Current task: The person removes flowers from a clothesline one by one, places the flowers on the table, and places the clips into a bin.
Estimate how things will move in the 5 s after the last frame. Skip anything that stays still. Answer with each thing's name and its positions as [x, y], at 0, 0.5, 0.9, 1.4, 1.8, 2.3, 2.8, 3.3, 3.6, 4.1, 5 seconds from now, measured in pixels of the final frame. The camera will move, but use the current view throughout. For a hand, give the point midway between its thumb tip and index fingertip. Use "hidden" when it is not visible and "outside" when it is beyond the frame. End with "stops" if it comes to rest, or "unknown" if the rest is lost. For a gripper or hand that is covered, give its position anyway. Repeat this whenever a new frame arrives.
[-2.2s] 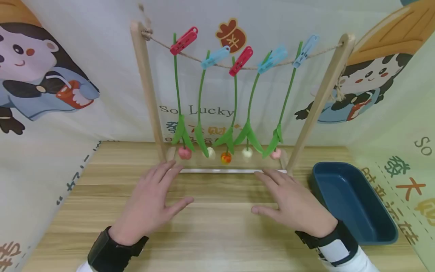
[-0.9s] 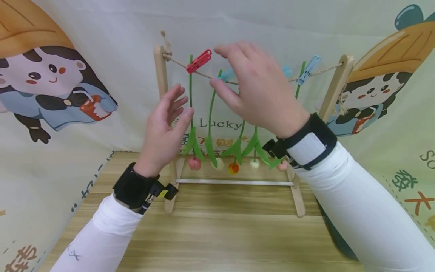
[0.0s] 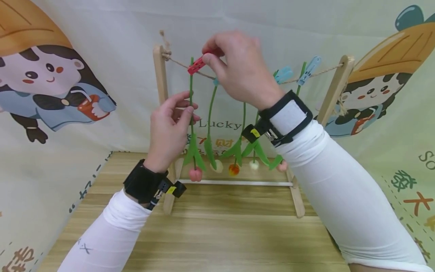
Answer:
deep pink tulip: [193, 136] [186, 146] [180, 174] [174, 210] [186, 220] [190, 230] [186, 231] [205, 227] stops
red clothespin: [200, 63] [221, 63] [274, 121] [331, 168] [347, 203] [350, 215] [351, 222] stops
turquoise clothespin: [217, 82] [217, 82] [217, 82] [217, 82] [217, 82] [217, 82] [217, 82] [217, 82] [217, 82] [217, 82] [226, 77]
left hand: [190, 103] [186, 116] [198, 154] [220, 196] [224, 215] [227, 221] [225, 218] [216, 187] [207, 167] [201, 131] [207, 123]
right hand: [199, 63] [219, 67] [270, 124] [320, 167] [335, 199] [339, 210] [336, 203] [307, 168] [284, 146] [246, 90] [227, 78]

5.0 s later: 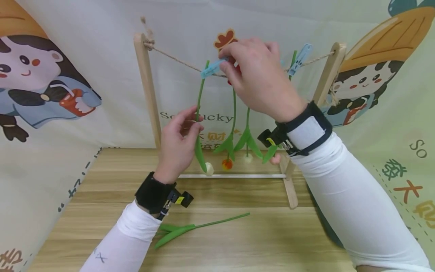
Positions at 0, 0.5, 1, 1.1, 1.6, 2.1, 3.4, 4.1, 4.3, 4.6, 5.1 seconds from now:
white tulip: [198, 136] [196, 136] [191, 139] [191, 138] [182, 176] [191, 198] [184, 241] [198, 243] stops
turquoise clothespin: [214, 68] [217, 67] [238, 73] [245, 78] [291, 121] [326, 159] [331, 207] stops
left hand: [196, 117] [195, 119] [193, 130] [192, 134] [194, 161] [207, 189] [214, 228] [216, 207] [215, 194] [213, 180] [210, 147]
right hand: [215, 69] [218, 65] [241, 76] [248, 84] [288, 126] [318, 158] [325, 198] [318, 176] [312, 165] [303, 148] [275, 109]

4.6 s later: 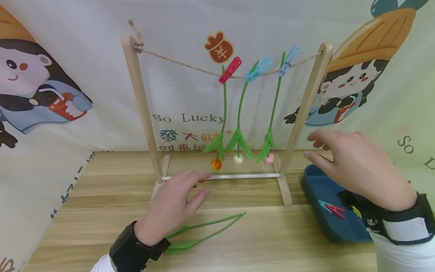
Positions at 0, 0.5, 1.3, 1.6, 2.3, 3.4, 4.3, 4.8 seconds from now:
orange tulip: [222, 134] [222, 134] [222, 134] [222, 138] [216, 143] [204, 146] [167, 205] [166, 211]
red clothespin: [230, 70] [230, 70] [230, 71] [229, 76] [230, 82] [256, 95] [312, 173] [333, 205]
left hand: [207, 181] [203, 148] [219, 115] [221, 120] [216, 124] [209, 137] [203, 189] [201, 202]
right hand: [295, 147] [266, 109] [227, 67] [226, 73] [229, 81] [254, 96] [305, 173] [326, 201]

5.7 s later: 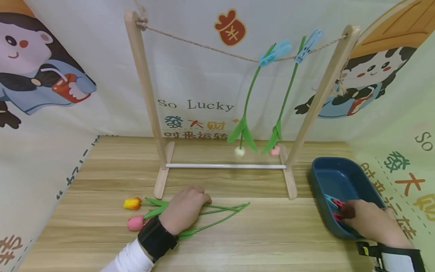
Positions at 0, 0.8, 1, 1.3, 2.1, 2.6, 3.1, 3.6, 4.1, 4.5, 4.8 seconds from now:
orange tulip: [169, 203] [143, 211] stops
white tulip: [244, 118] [244, 118] [244, 118] [244, 118] [248, 122] [246, 125] [240, 129] [229, 147] [199, 178] [188, 208] [184, 221]
turquoise clothespin: [275, 54] [275, 54] [275, 54] [275, 54] [272, 58] [275, 59] [286, 52] [303, 81] [315, 138] [325, 165] [339, 191]
left hand: [204, 198] [215, 151] [219, 138] [226, 121] [243, 105] [241, 108] [236, 112] [229, 132] [214, 165] [208, 192] [206, 211]
right hand: [327, 211] [314, 153] [307, 127] [297, 78] [269, 56] [271, 60] [282, 52] [299, 88] [310, 141] [316, 164] [328, 187]

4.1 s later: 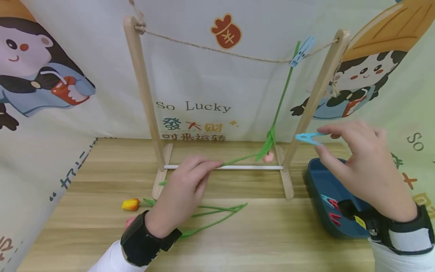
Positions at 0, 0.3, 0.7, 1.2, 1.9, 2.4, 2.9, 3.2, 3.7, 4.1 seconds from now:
white tulip: [194, 174] [183, 205] [180, 219] [177, 224] [175, 228] [186, 230] stops
pale pink tulip: [273, 127] [273, 127] [273, 127] [273, 127] [273, 127] [273, 127] [273, 127] [273, 127] [273, 127] [280, 120]
turquoise clothespin: [309, 138] [320, 165] [335, 192] [335, 204] [333, 208] stops
left hand: [212, 165] [206, 193] [204, 212] [200, 218] [198, 216] [203, 205] [219, 162] [233, 138] [256, 106] [272, 98]
right hand: [305, 141] [312, 164] [324, 188] [326, 199] [324, 204] [328, 190] [327, 140] [328, 87] [303, 44] [296, 48]

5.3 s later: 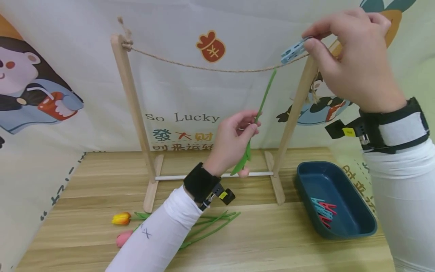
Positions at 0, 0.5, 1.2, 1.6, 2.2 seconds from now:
pale pink tulip: [251, 136] [230, 155] [188, 195] [168, 226] [158, 246]
pale blue clothespin: [295, 51] [305, 91] [315, 160] [319, 187] [320, 201]
left hand: [251, 121] [240, 143] [210, 185] [193, 212] [187, 230]
right hand: [295, 48] [304, 96] [309, 161] [310, 184] [312, 198]

